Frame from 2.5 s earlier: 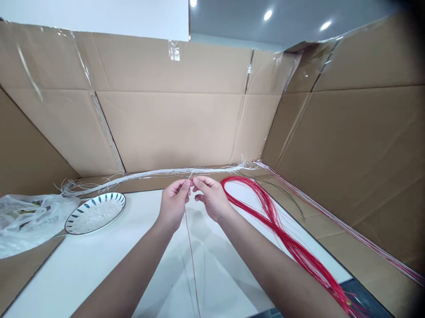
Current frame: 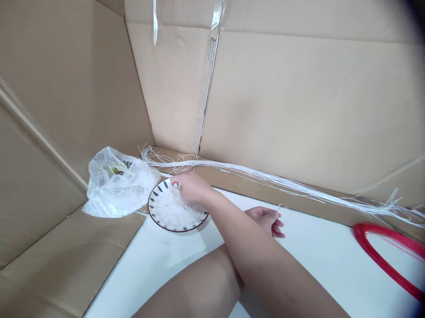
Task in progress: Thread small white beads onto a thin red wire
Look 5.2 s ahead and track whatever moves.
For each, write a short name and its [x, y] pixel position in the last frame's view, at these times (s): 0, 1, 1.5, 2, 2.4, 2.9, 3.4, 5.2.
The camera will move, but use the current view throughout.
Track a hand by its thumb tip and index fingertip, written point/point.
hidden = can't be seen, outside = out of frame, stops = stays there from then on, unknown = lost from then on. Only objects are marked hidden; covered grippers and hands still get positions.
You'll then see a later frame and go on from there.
thin red wire: [279, 208] [269, 230] [263, 246] [266, 245] [267, 240] [268, 239] [268, 238] hidden
left hand: [279, 211]/[280, 214] [274, 209]/[275, 211] [271, 205]/[272, 208] [274, 207]/[274, 209] stops
right hand: [182, 191]/[169, 189] [157, 207]/[157, 208] unknown

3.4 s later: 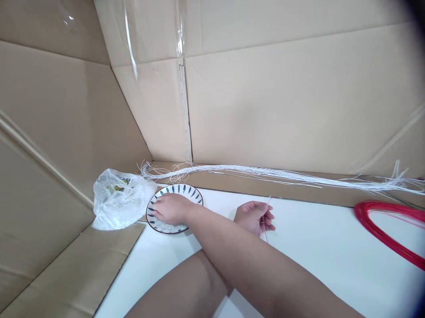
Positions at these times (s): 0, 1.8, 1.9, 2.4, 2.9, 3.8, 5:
thin red wire: [266, 232] hidden [259, 262] [249, 265] [250, 264] [253, 270] [260, 280]
right hand: [151, 213]/[160, 217] [245, 255]/[266, 267] [281, 244]/[301, 265] [281, 244]/[282, 246] [319, 200]/[302, 213] [318, 240]/[309, 243] [313, 243]/[306, 240]

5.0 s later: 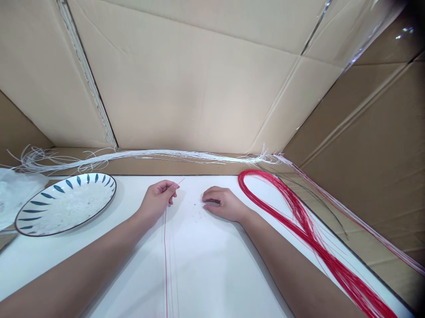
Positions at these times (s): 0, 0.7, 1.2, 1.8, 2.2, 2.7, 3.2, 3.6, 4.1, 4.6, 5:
thin red wire: [165, 246] [163, 243] [163, 242] [163, 240] [163, 240] [162, 241] [162, 241] [162, 242] [168, 248] [179, 248] [177, 250]
right hand: [206, 206]/[202, 205] [203, 223]/[194, 201] [205, 204]/[202, 206] [200, 214]/[196, 214] [203, 218]/[200, 214] [206, 215]/[201, 214] [197, 221]/[196, 215] [192, 221]/[193, 209] [183, 206]/[180, 207] [111, 196]/[109, 197] [111, 194]/[110, 198]

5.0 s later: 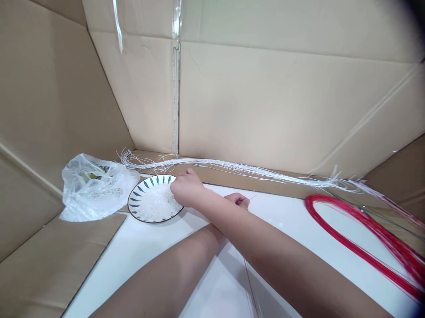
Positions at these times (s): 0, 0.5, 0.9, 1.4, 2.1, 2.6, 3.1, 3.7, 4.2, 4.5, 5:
thin red wire: [246, 268] [244, 258] [236, 255] [233, 254] [232, 256] [229, 258] [227, 256] [241, 245] [246, 250] [251, 248] [261, 242]
small white bead: hidden hidden hidden hidden hidden hidden hidden hidden [283, 213] [272, 210] [279, 215]
left hand: [251, 201]/[250, 201] [240, 189]/[236, 184] [240, 192]/[237, 188] [241, 193]/[238, 191] [241, 194]/[237, 192] [241, 195]/[238, 192] [245, 201]/[241, 198] [255, 206]/[252, 215] [262, 210]/[261, 220] [258, 217]/[261, 228] [261, 221]/[262, 232]
right hand: [183, 194]/[181, 197] [247, 199]/[244, 203] [270, 226]/[264, 228] [263, 221]/[259, 222] [297, 201]/[293, 208] unknown

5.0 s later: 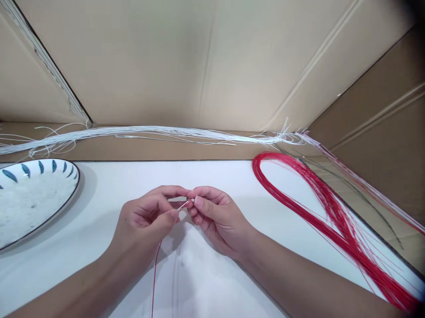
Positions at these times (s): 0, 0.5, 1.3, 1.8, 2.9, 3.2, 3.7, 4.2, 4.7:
thin red wire: [157, 254] [153, 262] [154, 263] [154, 264] [158, 267] [161, 268] [165, 261] [173, 256] [164, 254]
small white bead: [193, 201] [192, 201] [190, 201] [190, 201] [190, 203] [186, 207] [187, 203] [176, 222] [164, 243]
left hand: [176, 210]/[172, 229] [178, 210]/[173, 232] [179, 211]/[173, 231] [178, 211]/[173, 230] [178, 211]/[178, 232] [182, 211]/[181, 230] [187, 205]/[185, 216] [188, 217]/[193, 207] [179, 201]/[178, 213]
right hand: [193, 199]/[191, 197] [192, 197]/[193, 201] [191, 198]/[192, 201] [191, 197]/[193, 200] [190, 201]/[190, 201] [185, 207]/[187, 202] [189, 202]/[193, 208] [191, 194]/[193, 200] [199, 188]/[199, 191]

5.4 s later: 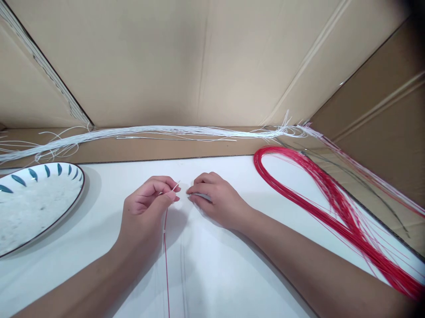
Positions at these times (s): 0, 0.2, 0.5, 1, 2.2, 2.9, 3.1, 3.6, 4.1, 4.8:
thin red wire: [165, 246] [164, 246] [164, 249] [163, 251] [164, 261] [168, 261] [166, 261] [166, 262] [168, 262] [179, 261]
small white bead: [165, 231] [164, 230] [164, 231] [164, 240] [167, 255] [169, 252] [168, 254] [167, 255] [169, 251] [181, 240]
small white bead: hidden [189, 195] [188, 197] [196, 190] [195, 201] [193, 204] [193, 203] [192, 205] [190, 207] [191, 200]
left hand: [173, 191]/[175, 203] [173, 191]/[173, 203] [174, 193]/[175, 203] [180, 198]/[178, 213] [187, 209]/[183, 224] [189, 206]/[185, 221] [188, 207]/[185, 222] [189, 208]/[185, 222] [189, 206]/[185, 220] [192, 202]/[193, 213]
right hand: [192, 196]/[185, 197] [195, 193]/[187, 198] [194, 197]/[187, 199] [198, 188]/[196, 193] [195, 202]/[196, 197] [192, 205]/[194, 201] [192, 205]/[193, 199] [191, 206]/[192, 201] [190, 204]/[193, 204] [190, 202]/[194, 201]

